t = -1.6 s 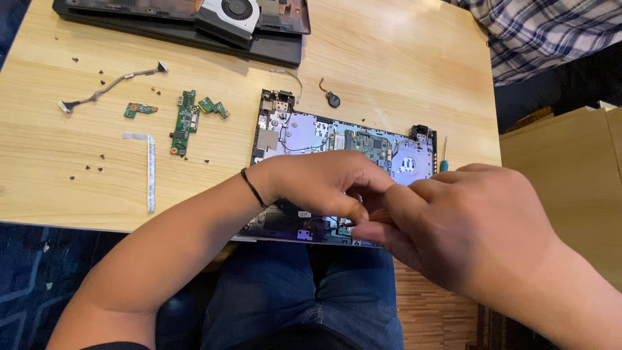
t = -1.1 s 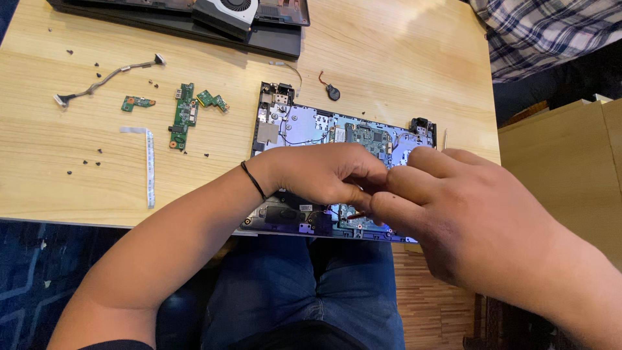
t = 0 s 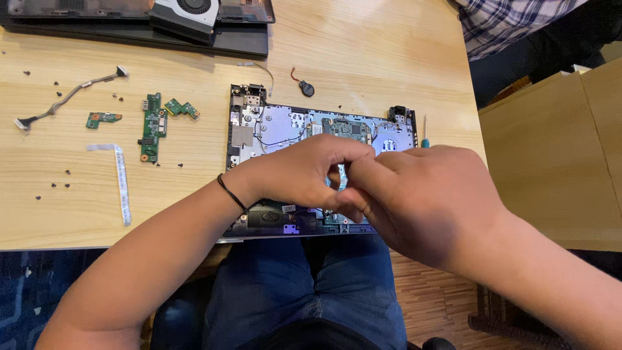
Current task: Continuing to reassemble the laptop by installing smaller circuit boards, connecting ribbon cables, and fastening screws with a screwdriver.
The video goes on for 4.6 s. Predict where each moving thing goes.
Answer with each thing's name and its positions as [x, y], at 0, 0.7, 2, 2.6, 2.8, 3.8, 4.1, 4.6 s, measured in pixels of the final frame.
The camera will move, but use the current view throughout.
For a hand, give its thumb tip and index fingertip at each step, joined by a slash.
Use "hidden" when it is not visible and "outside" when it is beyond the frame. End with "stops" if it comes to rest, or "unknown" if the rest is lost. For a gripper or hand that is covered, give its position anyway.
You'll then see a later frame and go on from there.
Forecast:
red-handled screwdriver: hidden [377, 189] [445, 184] [451, 188] [452, 194] [438, 193] [482, 198] [519, 215]
left hand: [364, 213]/[368, 189] [365, 204]/[374, 183] [362, 149]/[368, 145] [358, 144]/[359, 142] [355, 142]/[360, 143] [359, 143]/[361, 138] [363, 162]/[372, 144] [381, 241]/[400, 221]
right hand: [346, 196]/[375, 188] [374, 197]/[370, 190] [460, 196]/[477, 185] [475, 203]/[486, 194] [471, 210]/[484, 199] [453, 211]/[478, 201] [502, 205]/[531, 196] [518, 215]/[561, 200]

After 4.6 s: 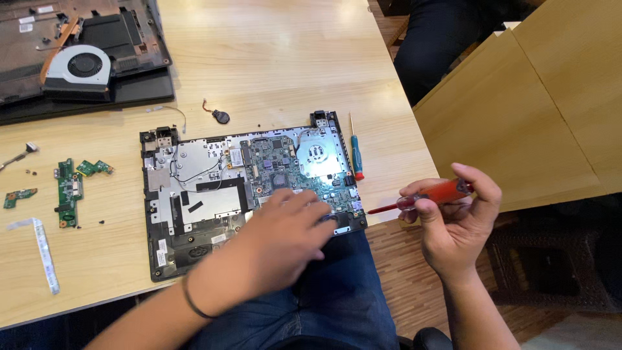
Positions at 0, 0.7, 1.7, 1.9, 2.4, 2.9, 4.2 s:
red-handled screwdriver: [423, 197] [410, 196] [418, 211] [419, 210] [444, 204] [447, 208] [405, 136]
left hand: [317, 252]/[327, 228] [337, 241]/[347, 211] [351, 216]/[356, 212] [351, 215]/[355, 213] [352, 214]/[357, 215] [352, 206]/[356, 206] [347, 201]/[340, 175]
right hand: [422, 198]/[456, 174] [400, 203]/[431, 171] [410, 217]/[445, 189] [413, 217]/[449, 189] [459, 212]/[493, 189] [439, 210]/[505, 193] [392, 148]/[434, 114]

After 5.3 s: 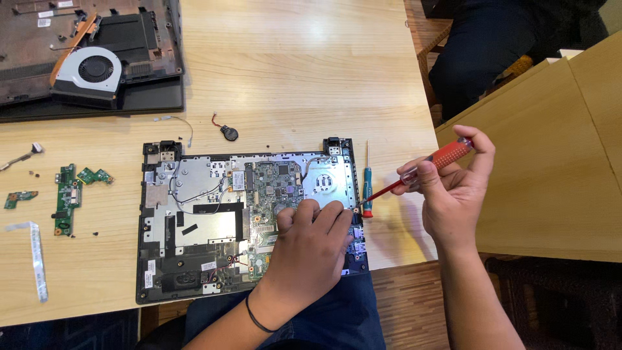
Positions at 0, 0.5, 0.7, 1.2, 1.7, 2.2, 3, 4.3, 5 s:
red-handled screwdriver: [423, 169] [407, 120] [402, 120] [399, 117] [388, 121] [361, 108] [355, 107] [366, 114] [366, 117]
left hand: [347, 239]/[343, 226] [345, 238]/[346, 222] [345, 236]/[346, 220] [347, 239]/[346, 220] [346, 238]/[347, 220] [346, 153]/[344, 127] [368, 132]/[361, 116] [373, 134]/[370, 115] [367, 137]/[357, 120]
right hand: [423, 159]/[453, 135] [409, 107]/[444, 87] [403, 108]/[437, 87] [394, 108]/[430, 83] [370, 121]/[405, 88] [341, 100]/[360, 93] [353, 118]/[340, 82] [348, 119]/[353, 105] [359, 111]/[360, 120]

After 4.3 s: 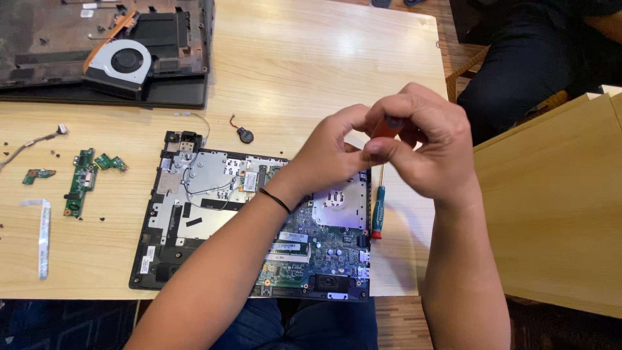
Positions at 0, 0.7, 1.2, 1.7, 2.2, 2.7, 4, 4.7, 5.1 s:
red-handled screwdriver: [385, 130] [384, 134] [380, 129] [385, 123] [408, 110] [381, 120] [401, 114] [387, 127] [385, 135]
tiny black screw: [102, 219] [102, 219] hidden hidden hidden [296, 128] hidden hidden hidden
left hand: [390, 152]/[390, 132] [384, 154]/[376, 136] [220, 117]/[220, 99] [96, 223]/[98, 212] [137, 181]/[138, 190] [282, 125]/[287, 135] [308, 185]/[318, 162] [313, 204]/[323, 179] [311, 193]/[320, 168]
right hand: [365, 133]/[371, 119] [378, 126]/[377, 135] [365, 133]/[386, 99] [376, 117]/[392, 92] [427, 75]/[408, 97] [392, 118]/[452, 89] [393, 104]/[429, 69] [369, 125]/[400, 84] [372, 137]/[394, 109]

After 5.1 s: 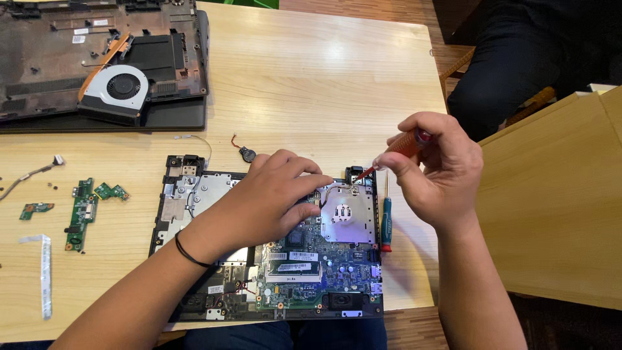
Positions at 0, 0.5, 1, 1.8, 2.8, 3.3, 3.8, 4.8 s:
red-handled screwdriver: [395, 153] [393, 153] [396, 156] [393, 158] [388, 158] [383, 156] [386, 158] [368, 167]
left hand: [321, 212]/[327, 185] [392, 173]/[378, 161] [377, 172]/[380, 166] [393, 174]/[387, 152] [390, 174]/[384, 158] [387, 173]/[376, 154] [320, 204]/[333, 203] [303, 207]/[318, 213]
right hand: [381, 155]/[401, 126] [384, 168]/[388, 124] [393, 165]/[394, 138] [382, 160]/[390, 143] [364, 166]/[378, 142] [375, 158]/[371, 139] [390, 156]/[386, 125] [363, 161]/[367, 145]

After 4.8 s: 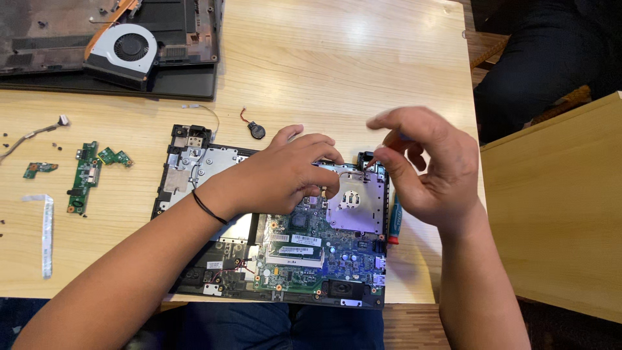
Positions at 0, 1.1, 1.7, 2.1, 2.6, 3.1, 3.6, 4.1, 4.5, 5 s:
red-handled screwdriver: [385, 152] [461, 106] [437, 93] [408, 95] [388, 112] stops
black coin-cell battery with wire: [257, 130] [257, 130] [261, 128] [274, 112] [353, 167] [351, 169] [357, 170] [351, 150] [356, 161] [364, 171]
left hand: [310, 189]/[326, 197] [183, 126]/[194, 120] [256, 133]/[259, 126] [275, 122]/[279, 113] [351, 180]/[364, 163] [350, 180]/[360, 165] [353, 178]/[363, 163] [352, 152]/[352, 143] [356, 162]/[357, 154] [358, 176]/[358, 162]
right hand: [380, 145]/[386, 127] [473, 89]/[515, 63] [467, 82]/[477, 89] [410, 113]/[411, 100] [401, 110]/[399, 104] [404, 106]/[401, 105] [412, 102]/[409, 104] [361, 156]/[362, 147] [354, 183]/[355, 174] [361, 192]/[362, 183]

